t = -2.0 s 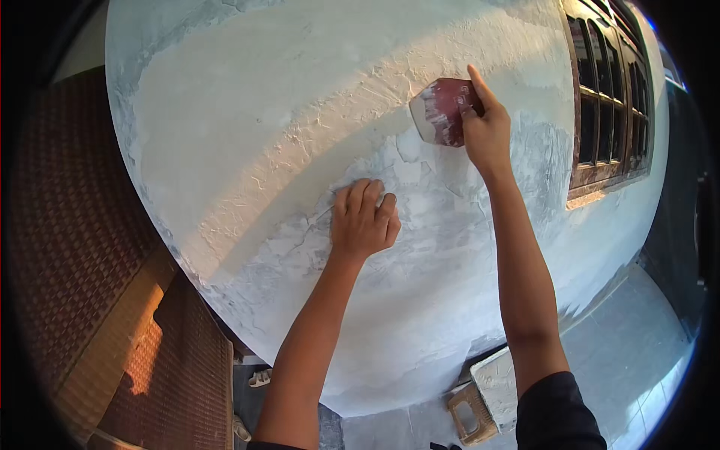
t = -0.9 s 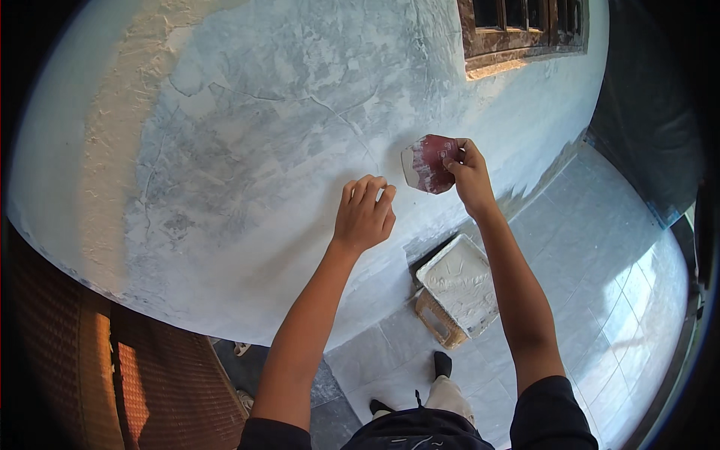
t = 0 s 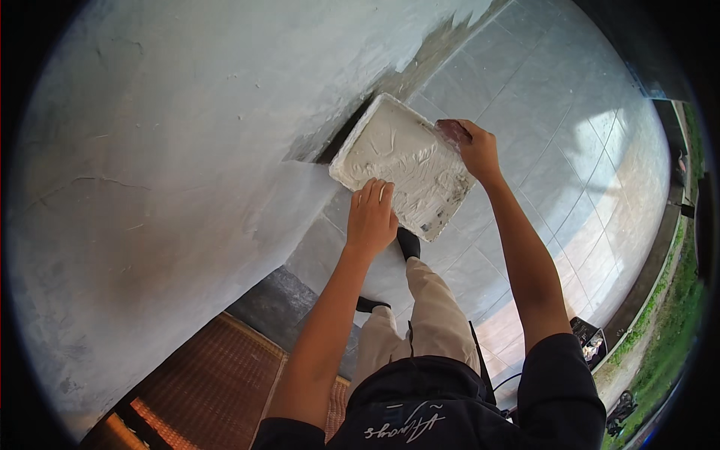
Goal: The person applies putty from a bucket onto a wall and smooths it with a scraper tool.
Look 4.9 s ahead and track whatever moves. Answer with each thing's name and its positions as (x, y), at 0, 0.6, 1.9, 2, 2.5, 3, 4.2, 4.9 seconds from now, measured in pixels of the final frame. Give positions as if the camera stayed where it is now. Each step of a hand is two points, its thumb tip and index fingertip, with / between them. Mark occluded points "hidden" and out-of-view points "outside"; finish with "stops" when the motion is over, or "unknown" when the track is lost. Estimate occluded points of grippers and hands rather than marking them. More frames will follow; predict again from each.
dark red putty scraper: (452, 132) (449, 143) (448, 139) (448, 139) (447, 148) (418, 165) hidden hidden
left hand: (390, 212)/(389, 184) (401, 222)/(399, 197) (400, 233)/(399, 208) (400, 234)/(399, 210) (399, 242)/(398, 219) (366, 242)/(363, 217) unknown
right hand: (458, 132)/(452, 121) (458, 145)/(453, 134) (457, 141)/(450, 133) (457, 140)/(452, 133) (453, 144)/(450, 136) (430, 159)/(426, 151) unknown

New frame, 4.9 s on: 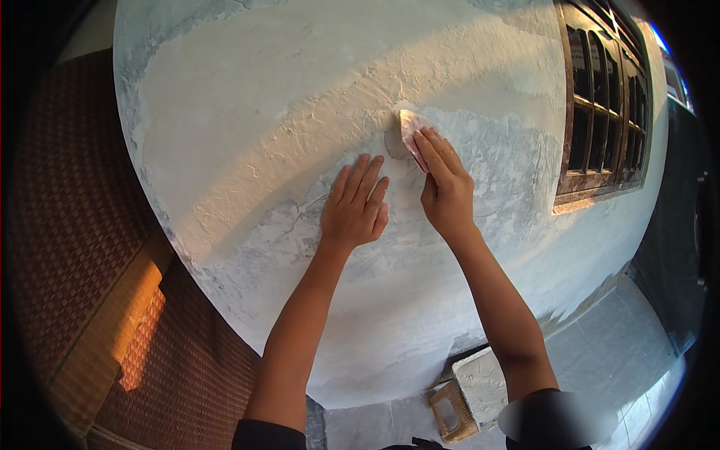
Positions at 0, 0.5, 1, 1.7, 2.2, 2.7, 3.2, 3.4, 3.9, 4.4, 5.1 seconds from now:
dark red putty scraper: (414, 137) (416, 149) (437, 106) (442, 82) (450, 83) (420, 94) (421, 88) (437, 82) (406, 99) (444, 84) (422, 101)
right hand: (431, 166)/(417, 134) (423, 179)/(408, 156) (456, 99)/(421, 69) (453, 80)/(430, 41) (464, 80)/(446, 39) (444, 86)/(418, 46) (439, 84)/(421, 42) (452, 79)/(441, 40) (425, 95)/(411, 52) (457, 85)/(455, 45) (442, 95)/(439, 53)

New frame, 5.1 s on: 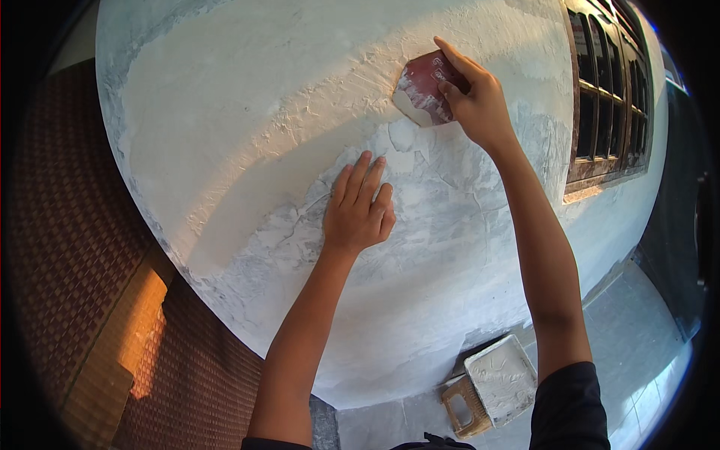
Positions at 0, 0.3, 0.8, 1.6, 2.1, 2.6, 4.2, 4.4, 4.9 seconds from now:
dark red putty scraper: (428, 89) (427, 77) (438, 51) (450, 62) (447, 87) (432, 92) (456, 94) (451, 96) (467, 105)
right hand: (448, 82)/(443, 36) (447, 69)/(424, 25) (450, 51)/(419, 12) (464, 64)/(445, 23) (470, 87)/(479, 47) (454, 98)/(471, 58) (476, 98)/(488, 60) (471, 98)/(479, 60) (483, 104)/(497, 69)

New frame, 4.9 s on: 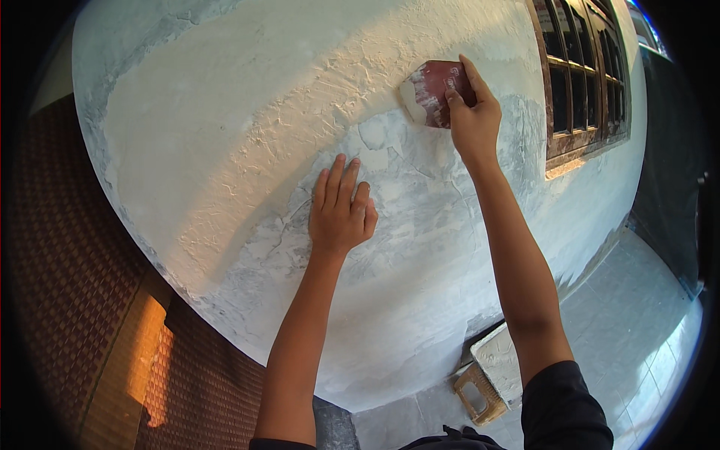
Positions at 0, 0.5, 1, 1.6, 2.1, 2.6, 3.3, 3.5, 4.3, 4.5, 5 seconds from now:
dark red putty scraper: (434, 94) (406, 86) (397, 81) (401, 60) (393, 72) (451, 77) (534, 263) (540, 300) (544, 348) (541, 351) (540, 353)
right hand: (451, 91)/(460, 55) (422, 86)/(424, 46) (415, 82)/(417, 39) (412, 61)/(400, 24) (409, 66)/(393, 29) (468, 76)/(473, 47) (542, 262)/(541, 253) (547, 297)/(547, 290) (549, 350)/(548, 343) (546, 353)/(546, 346) (544, 356)/(542, 350)

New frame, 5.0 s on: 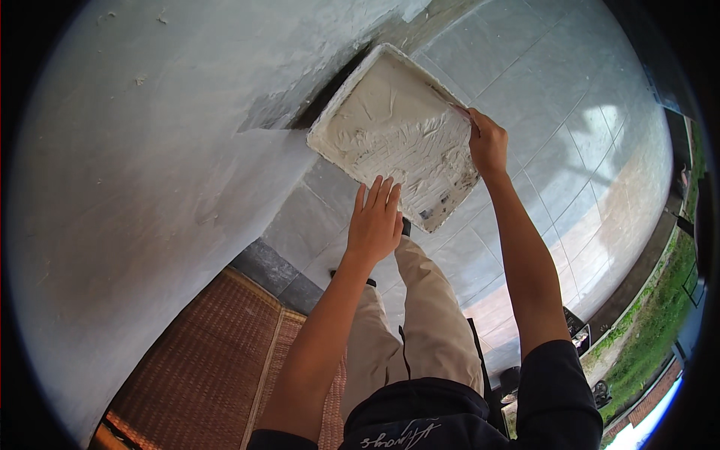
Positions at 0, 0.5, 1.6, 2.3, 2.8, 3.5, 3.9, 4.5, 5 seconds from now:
dark red putty scraper: (464, 114) (461, 111) (463, 118) (403, 122) (117, 152) hidden hidden hidden hidden
right hand: (474, 121)/(468, 109) (471, 116)/(464, 105) (470, 121)/(468, 117) (419, 123)/(412, 105) (132, 154)/(118, 115) unknown

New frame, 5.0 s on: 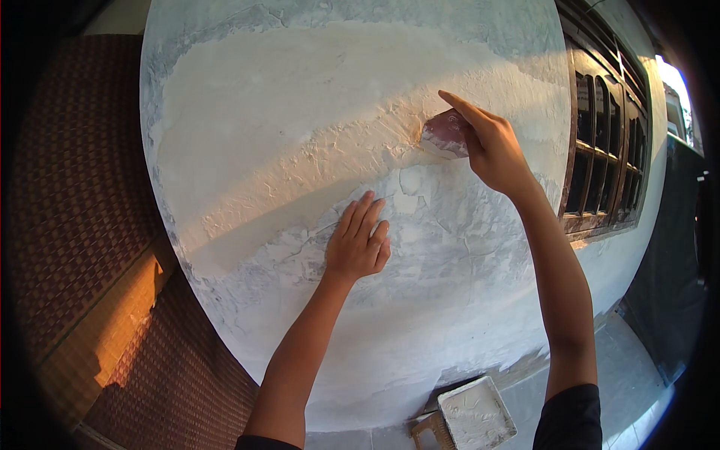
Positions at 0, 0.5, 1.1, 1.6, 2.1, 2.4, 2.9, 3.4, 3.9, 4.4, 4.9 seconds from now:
dark red putty scraper: (446, 134) (448, 119) (434, 126) (442, 118) (459, 126) (418, 149) (462, 144) (436, 147) (466, 150) (405, 196) (394, 199)
right hand: (471, 135)/(444, 96) (466, 118)/(446, 81) (452, 122)/(431, 86) (459, 115)/(444, 78) (473, 126)/(464, 91) (444, 145)/(435, 107) (473, 143)/(475, 111) (464, 143)/(463, 111) (478, 150)/(480, 133) (425, 215)/(416, 194) (393, 229)/(387, 209)

